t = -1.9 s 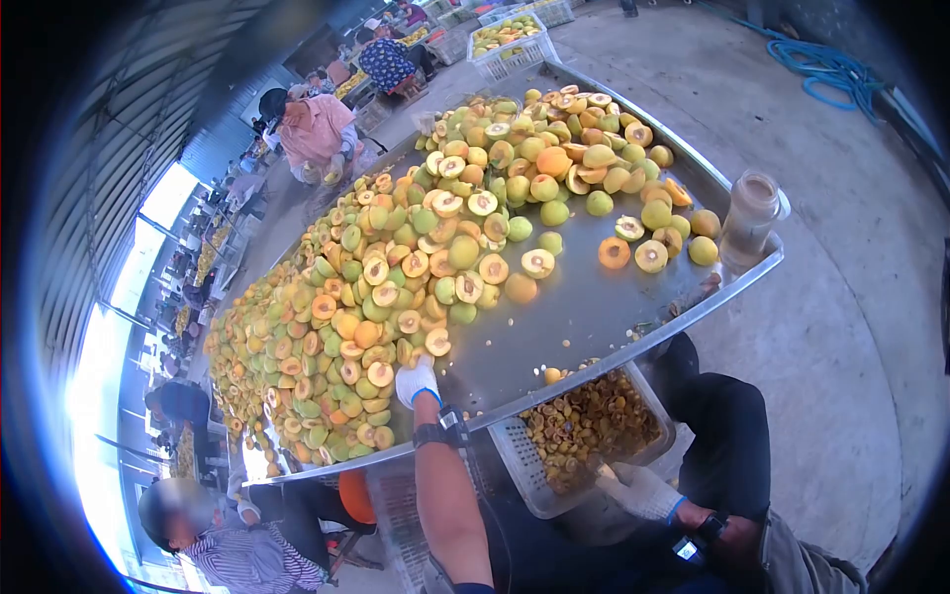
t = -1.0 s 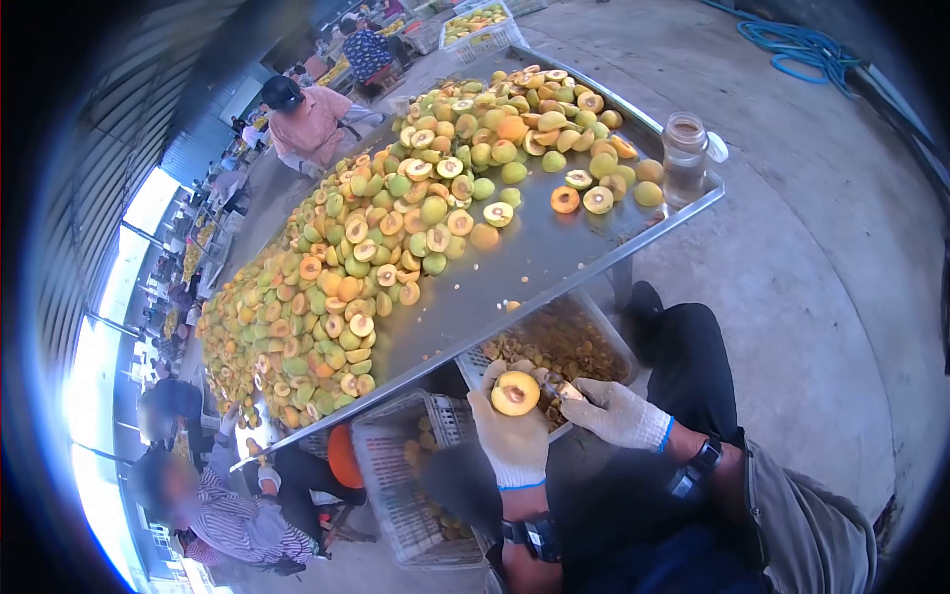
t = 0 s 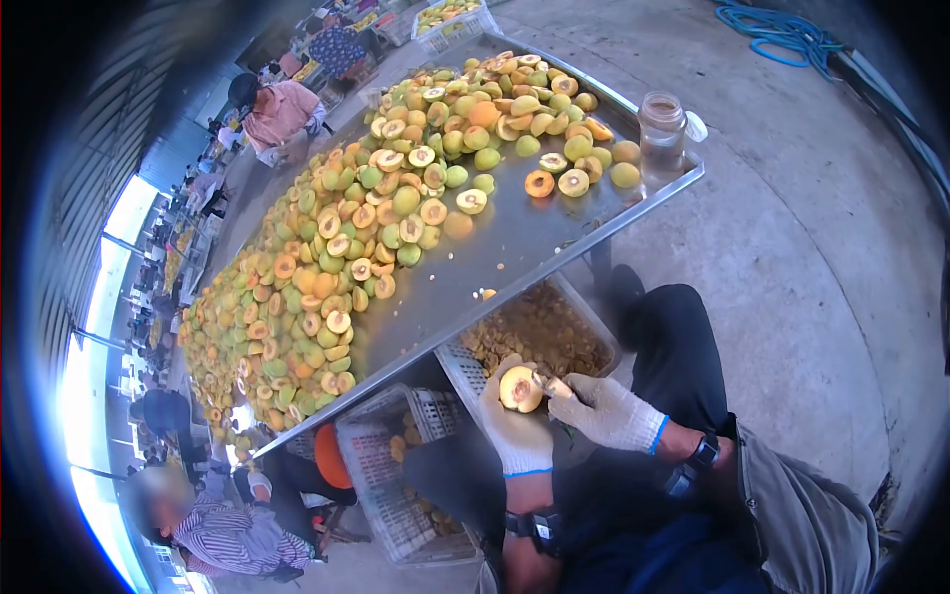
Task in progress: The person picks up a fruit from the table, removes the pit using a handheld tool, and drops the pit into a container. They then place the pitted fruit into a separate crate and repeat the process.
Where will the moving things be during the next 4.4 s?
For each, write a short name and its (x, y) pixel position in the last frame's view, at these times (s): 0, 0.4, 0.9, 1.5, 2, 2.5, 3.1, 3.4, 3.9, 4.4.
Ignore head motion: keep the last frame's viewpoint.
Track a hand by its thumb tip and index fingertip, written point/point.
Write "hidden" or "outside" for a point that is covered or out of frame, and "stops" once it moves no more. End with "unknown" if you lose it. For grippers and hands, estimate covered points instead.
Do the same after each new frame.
metal pitting tool: (552, 386) (540, 399) (541, 403) (544, 405) (548, 410) (548, 417) (557, 424) (552, 421) (546, 419) (555, 404)
yellow peach half: (520, 389) (522, 395) (525, 397) (527, 396) (531, 397) (537, 405) (558, 413) (547, 406) (538, 403) (541, 389)
left hand: (497, 375)/(515, 359) (492, 382)/(513, 371) (494, 387)/(518, 375) (491, 378)/(527, 374) (498, 370)/(545, 382) (535, 377)/(557, 398) (560, 386)/(574, 407) (532, 382)/(566, 400) (505, 372)/(556, 385) (510, 365)/(545, 374)
right hand: (555, 402)/(562, 399) (540, 416)/(549, 407) (540, 417)/(547, 408) (543, 422)/(546, 410) (543, 425)/(545, 432) (539, 430)/(543, 438) (554, 428)/(582, 448) (557, 425)/(586, 444) (555, 423)/(578, 447) (552, 415)/(555, 412)

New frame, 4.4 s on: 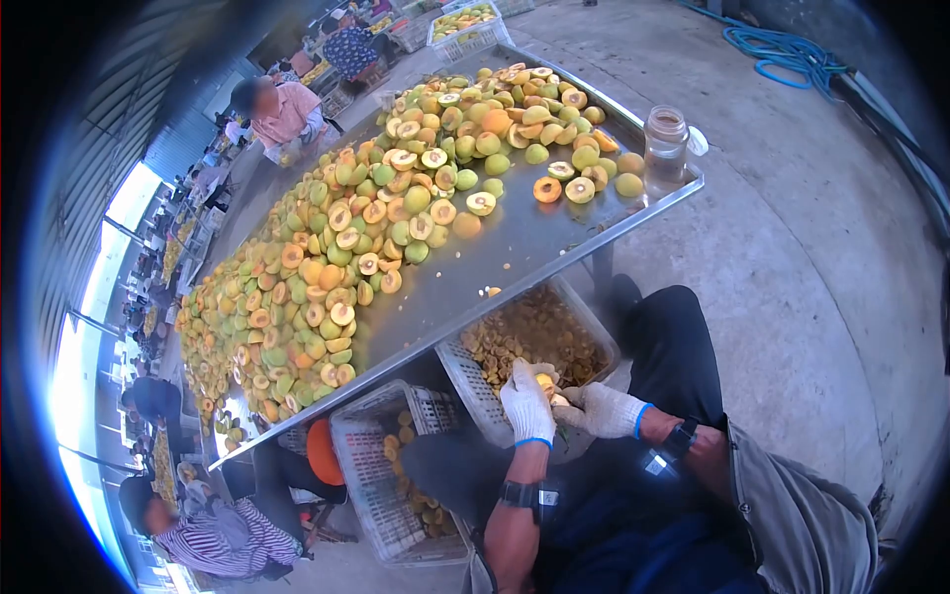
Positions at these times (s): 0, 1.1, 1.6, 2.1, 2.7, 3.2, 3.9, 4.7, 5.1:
metal pitting tool: (557, 398) (554, 359) (552, 366) (555, 332) (563, 339) (558, 337) (522, 379) (519, 390) (516, 393)
yellow-green peach half: (390, 282) (390, 282) (389, 277) (452, 296) (542, 372) (520, 371) (502, 379) stops
left hand: (514, 358)/(548, 369) (343, 357)/(346, 360) (390, 272)/(388, 290) (462, 292)/(455, 287) (542, 377)/(542, 354) (501, 370)/(515, 351) (464, 377)/(503, 351) (462, 378)/(498, 364) (464, 371)/(498, 363)
right hand: (554, 407)/(556, 407) (552, 372)/(558, 387) (547, 374)/(556, 379) (547, 352)/(551, 360) (555, 360)/(557, 367) (543, 370)/(546, 368) (521, 394)/(530, 374) (517, 404)/(529, 397) (514, 407)/(523, 403)

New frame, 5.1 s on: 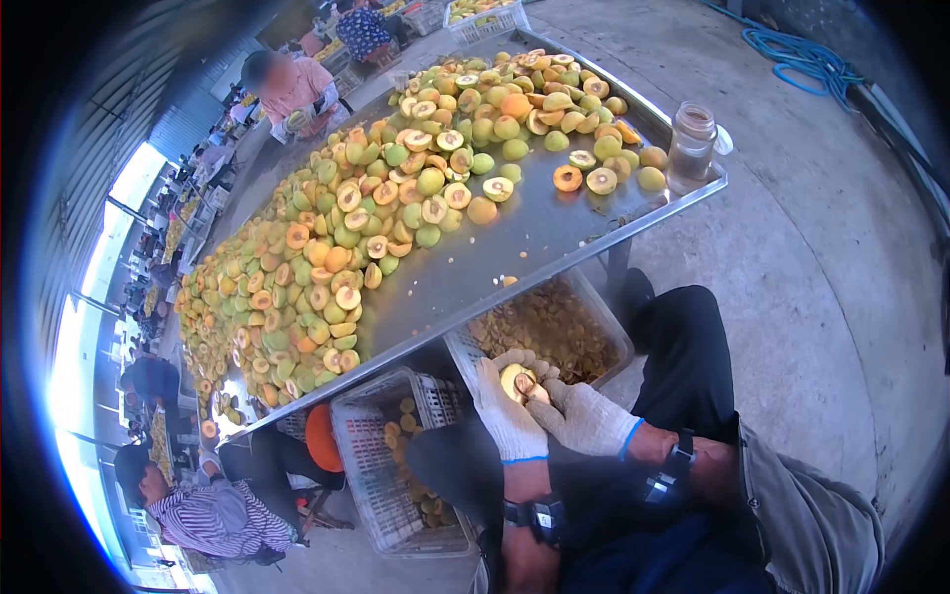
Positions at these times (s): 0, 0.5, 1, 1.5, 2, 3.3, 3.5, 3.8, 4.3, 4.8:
metal pitting tool: (533, 389) (539, 399) (539, 406) (549, 392) (572, 350) (583, 317) (575, 315) (578, 339) (580, 348) (556, 372)
pale yellow peach half: (433, 209) (433, 209) (433, 209) (433, 209) (433, 209) (496, 268) (541, 344) (563, 374) (556, 374) (531, 368)
left hand: (479, 365)/(515, 357) (464, 365)/(519, 362) (479, 361)/(531, 378) (471, 360)/(512, 356) (322, 439)/(332, 440) (500, 268)/(493, 265) (552, 356)/(552, 338) (557, 366)/(568, 353) (531, 364)/(554, 348) (500, 359)/(531, 342)
right hand: (531, 404)/(538, 399) (534, 413)/(539, 419) (536, 415)/(563, 442) (555, 400)/(574, 426) (573, 352)/(575, 383) (568, 340)/(573, 338) (563, 339)/(564, 323) (567, 366)/(568, 354) (569, 368)/(579, 357) (556, 392)/(565, 384)

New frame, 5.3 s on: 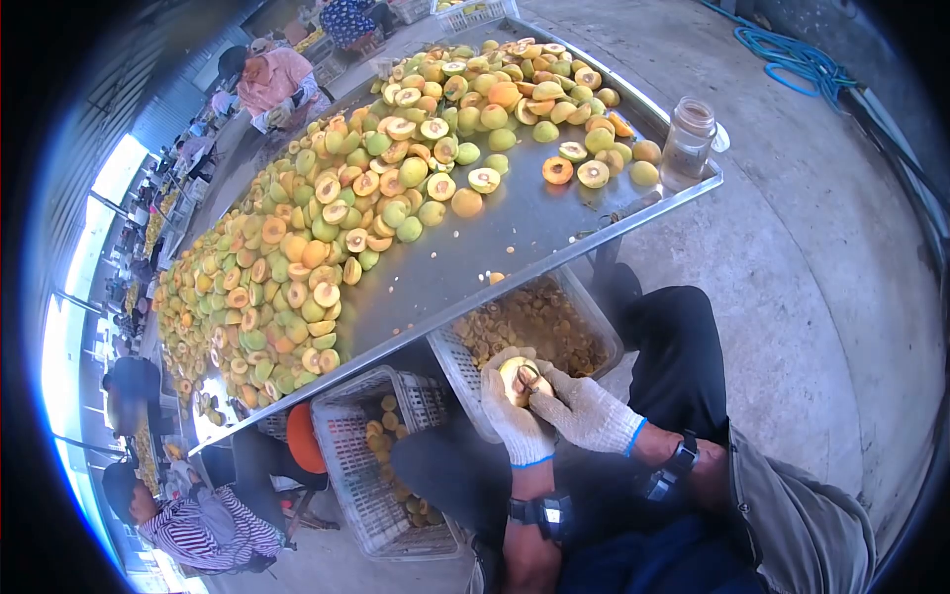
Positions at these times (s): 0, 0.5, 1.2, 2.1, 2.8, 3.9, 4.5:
metal pitting tool: (536, 382) (536, 387) (554, 395) (565, 405) (569, 408) (575, 411) (578, 424)
pale yellow peach half: (517, 379) (521, 384) (564, 382) (593, 383) (596, 383) (609, 392) (606, 403)
left hand: (486, 369)/(510, 352) (495, 369)/(517, 356) (530, 363)/(551, 356) (541, 371)/(568, 365) (549, 362)/(577, 364) (572, 366)/(597, 381) (592, 374)/(606, 398)
right hand: (535, 394)/(534, 367) (534, 403)/(533, 366) (549, 416)/(550, 408) (556, 426)/(552, 430) (558, 425)/(579, 436) (579, 416)/(607, 436) (578, 433)/(603, 445)

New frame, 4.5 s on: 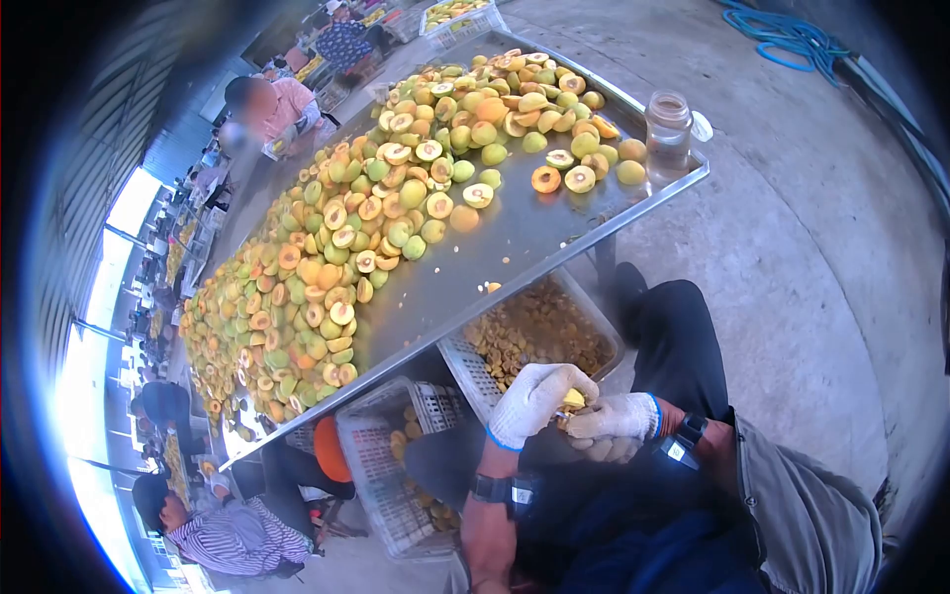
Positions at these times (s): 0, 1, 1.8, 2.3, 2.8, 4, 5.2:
metal pitting tool: (564, 420) (548, 383) (545, 395) (556, 373) (565, 360) (577, 341) (588, 309)
pale yellow peach half: (573, 398) (512, 384) (525, 389) (522, 391) (399, 426) hidden hidden
left hand: (571, 372)/(591, 395) (476, 373)/(506, 357) (500, 369)/(520, 360) (487, 373)/(519, 362) (407, 417)/(394, 406) (539, 363)/(537, 357) (475, 225)/(458, 218)
right hand: (564, 429)/(590, 441) (545, 400)/(549, 398) (546, 403)/(548, 392) (558, 383)/(572, 375) (566, 369)/(575, 367) (572, 354)/(578, 356) (584, 310)/(581, 326)

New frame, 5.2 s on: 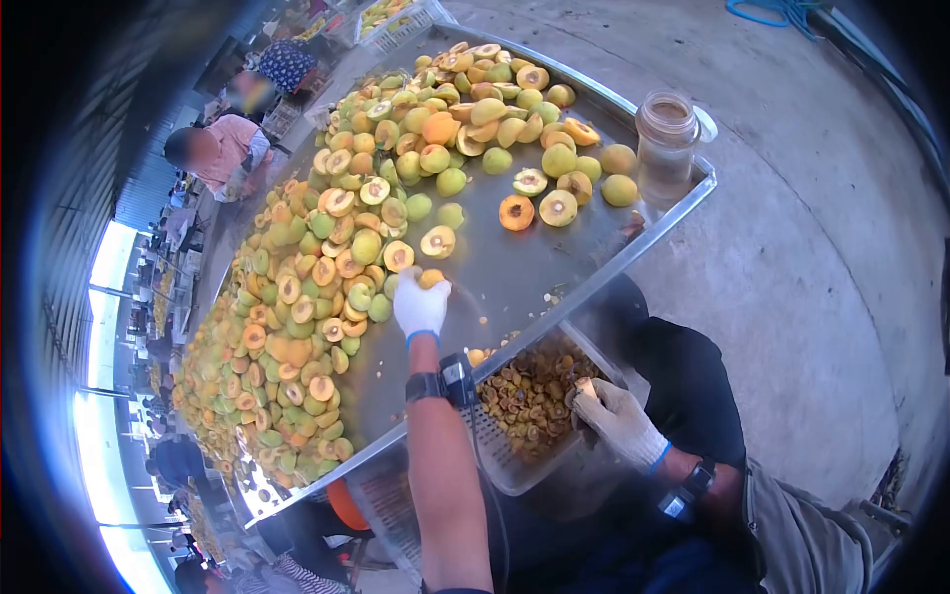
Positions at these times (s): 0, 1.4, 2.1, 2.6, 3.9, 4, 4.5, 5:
metal pitting tool: (583, 389) (543, 475) (534, 470) (535, 472) (533, 491) (533, 491) (533, 500) (536, 500)
orange peach half: (430, 279) (530, 472) (516, 463) (521, 467) (515, 481) (517, 479) (514, 493) (516, 502)
left hand: (440, 280)/(421, 273) (485, 472)/(513, 447) (474, 470)/(509, 446) (477, 472)/(510, 449) (487, 477)/(505, 462) (487, 476)/(507, 461) (476, 489)/(503, 473) (483, 496)/(517, 486)
right hand: (578, 395)/(576, 408) (540, 486)/(545, 470) (534, 492)/(543, 468) (532, 488)/(544, 471) (529, 509)/(539, 472) (531, 509)/(541, 474) (532, 518)/(536, 504) (535, 520)/(545, 513)

